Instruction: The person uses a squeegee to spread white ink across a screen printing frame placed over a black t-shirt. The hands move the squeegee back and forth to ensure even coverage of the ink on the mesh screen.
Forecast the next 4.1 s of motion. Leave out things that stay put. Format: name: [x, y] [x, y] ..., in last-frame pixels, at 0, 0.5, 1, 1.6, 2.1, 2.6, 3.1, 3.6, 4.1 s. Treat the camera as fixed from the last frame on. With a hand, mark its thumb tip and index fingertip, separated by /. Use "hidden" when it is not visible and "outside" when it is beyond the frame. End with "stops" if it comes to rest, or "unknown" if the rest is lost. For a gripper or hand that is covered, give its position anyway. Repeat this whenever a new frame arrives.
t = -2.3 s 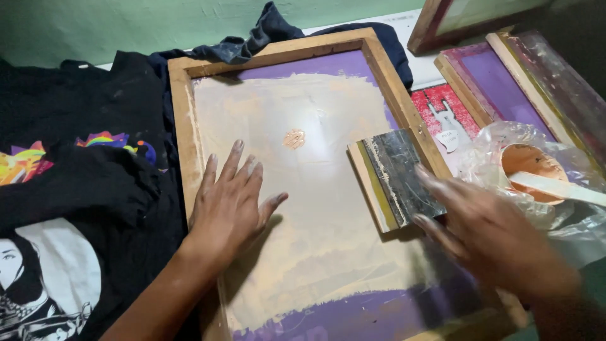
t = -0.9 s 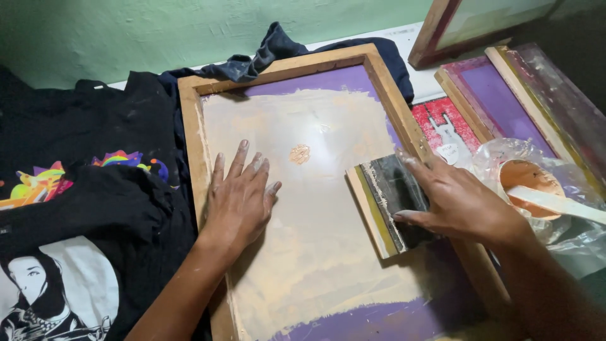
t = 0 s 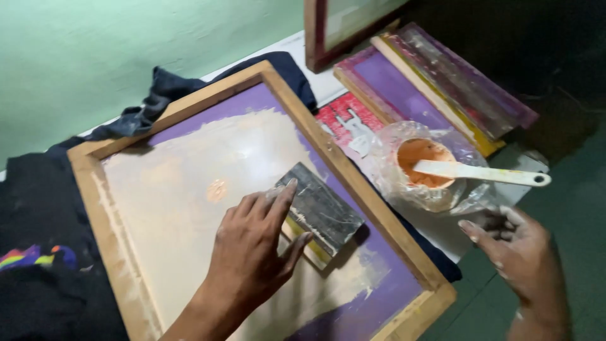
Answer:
small squeegee with yellow blade: [317, 215] [317, 215] [317, 215] [317, 215] [301, 219] [232, 153] [199, 159] [230, 221] [181, 229]
plastic-wrapped cup of orange ink with spatula: [425, 168] [419, 171] [354, 96] stops
left hand: [306, 236]/[292, 181] [383, 200]/[384, 155] [342, 130]/[324, 88] [322, 138]/[297, 70] [208, 220]/[189, 182] [186, 217]/[172, 190] [173, 217]/[149, 187] [153, 218]/[132, 188] [54, 278]/[53, 225]
right hand: [463, 223]/[474, 221] [417, 211]/[437, 181] [366, 134]/[390, 94] [407, 162]/[420, 114] [311, 235]/[321, 169] [263, 169]/[262, 150] [222, 153]/[223, 155] [253, 215]/[258, 210] [210, 236]/[185, 218]

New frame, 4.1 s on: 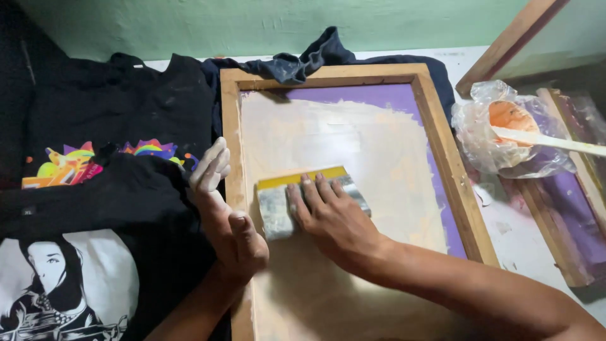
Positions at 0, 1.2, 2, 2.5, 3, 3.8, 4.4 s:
small squeegee with yellow blade: [301, 201] [350, 161] [343, 126] [346, 125] [377, 250] [407, 229] [403, 234]
left hand: [234, 219]/[224, 159] [233, 188]/[236, 146] [293, 190]/[275, 151] [318, 142]/[319, 122] [337, 259]/[341, 259] [371, 242]/[363, 230] [364, 254]/[366, 240]
right hand: [310, 215]/[293, 188] [358, 167]/[353, 169] [352, 123]/[348, 128] [353, 135]/[356, 122] [377, 247]/[380, 244] [420, 226]/[401, 218] [413, 240]/[402, 230]

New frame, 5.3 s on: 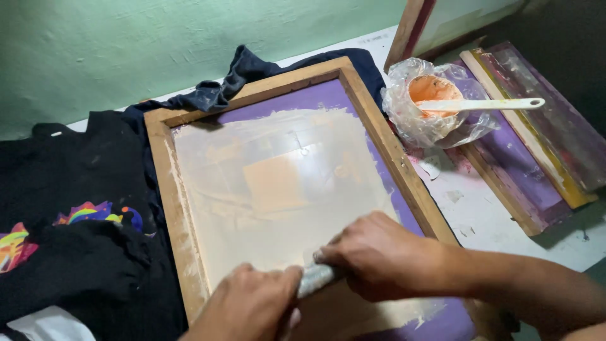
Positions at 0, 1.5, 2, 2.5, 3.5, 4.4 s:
small squeegee with yellow blade: [317, 277] [262, 269] [246, 205] [236, 194] [238, 222] [293, 243]
left hand: [288, 293]/[291, 273] [238, 301]/[234, 282] [221, 238]/[235, 225] [219, 232]/[224, 205] [207, 253]/[222, 237] [261, 270]/[264, 253]
right hand: [347, 267]/[323, 254] [301, 253]/[289, 251] [283, 209]/[271, 200] [263, 204]/[247, 187] [269, 222]/[255, 212] [324, 231]/[305, 221]

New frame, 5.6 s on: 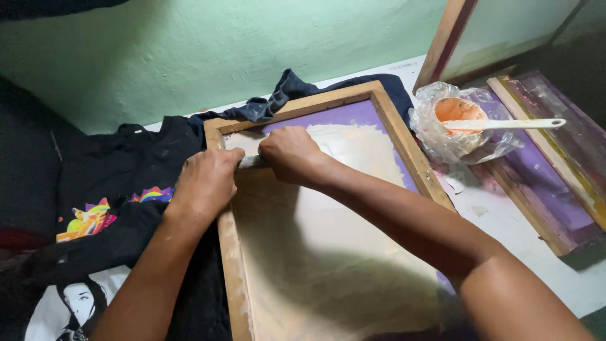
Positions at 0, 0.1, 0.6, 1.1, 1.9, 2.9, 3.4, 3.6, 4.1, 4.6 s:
small squeegee with yellow blade: [251, 161] [250, 171] [294, 290] [331, 176] [341, 219] [366, 196] [344, 188] [364, 252] [359, 170] [362, 169]
left hand: [225, 175]/[238, 165] [225, 181]/[238, 171] [262, 309]/[269, 298] [318, 189]/[321, 180] [314, 223]/[319, 225] [339, 214]/[341, 208] [319, 189]/[323, 192] [336, 266]/[340, 265] [345, 178]/[344, 172] [337, 185]/[337, 182]
right hand: [281, 167]/[281, 162] [280, 172]/[279, 169] [331, 277]/[333, 281] [353, 181]/[339, 170] [366, 219]/[362, 213] [391, 211]/[373, 193] [364, 188]/[365, 187] [386, 256]/[382, 249] [386, 178]/[365, 163] [378, 185]/[376, 171]

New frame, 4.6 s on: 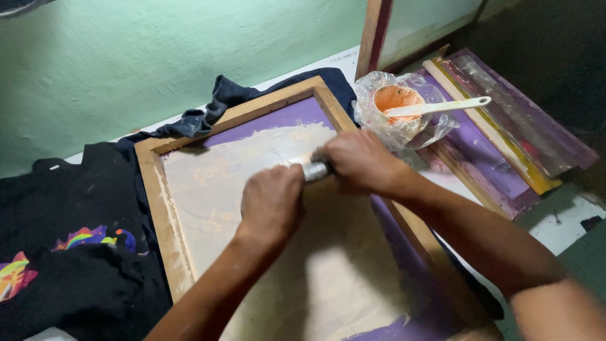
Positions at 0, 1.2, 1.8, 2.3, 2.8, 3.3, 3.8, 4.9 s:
small squeegee with yellow blade: [314, 170] [286, 220] [263, 237] [229, 160] [241, 159] [289, 274] [214, 199] [234, 239]
left hand: [291, 190]/[290, 187] [265, 234]/[266, 224] [240, 262]/[239, 253] [237, 188]/[222, 160] [235, 158]/[218, 174] [297, 282]/[266, 290] [204, 185]/[188, 202] [234, 291]/[231, 252]
right hand: [332, 184]/[329, 170] [312, 220]/[307, 217] [297, 227]/[280, 225] [244, 177]/[245, 161] [242, 179]/[254, 152] [295, 272]/[316, 265] [210, 196]/[237, 182] [256, 259]/[240, 246]

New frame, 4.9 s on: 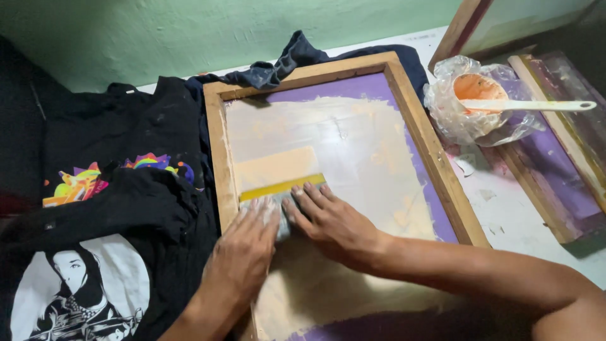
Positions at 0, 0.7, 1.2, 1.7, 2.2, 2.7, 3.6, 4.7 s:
small squeegee with yellow blade: [283, 202] [267, 172] [303, 288] [296, 175] [283, 120] [313, 247] [339, 161] [370, 151]
left hand: [272, 250]/[278, 213] [269, 189]/[259, 174] [307, 305]/[287, 288] [290, 209]/[297, 179] [276, 135]/[273, 123] [305, 266]/[301, 248] [317, 178]/[320, 167] [357, 167]/[363, 158]
right hand: [301, 225]/[289, 209] [282, 179]/[284, 166] [307, 289]/[329, 278] [318, 193]/[302, 171] [297, 136]/[298, 119] [329, 239]/[335, 243] [359, 179]/[356, 168] [382, 170]/[378, 157]

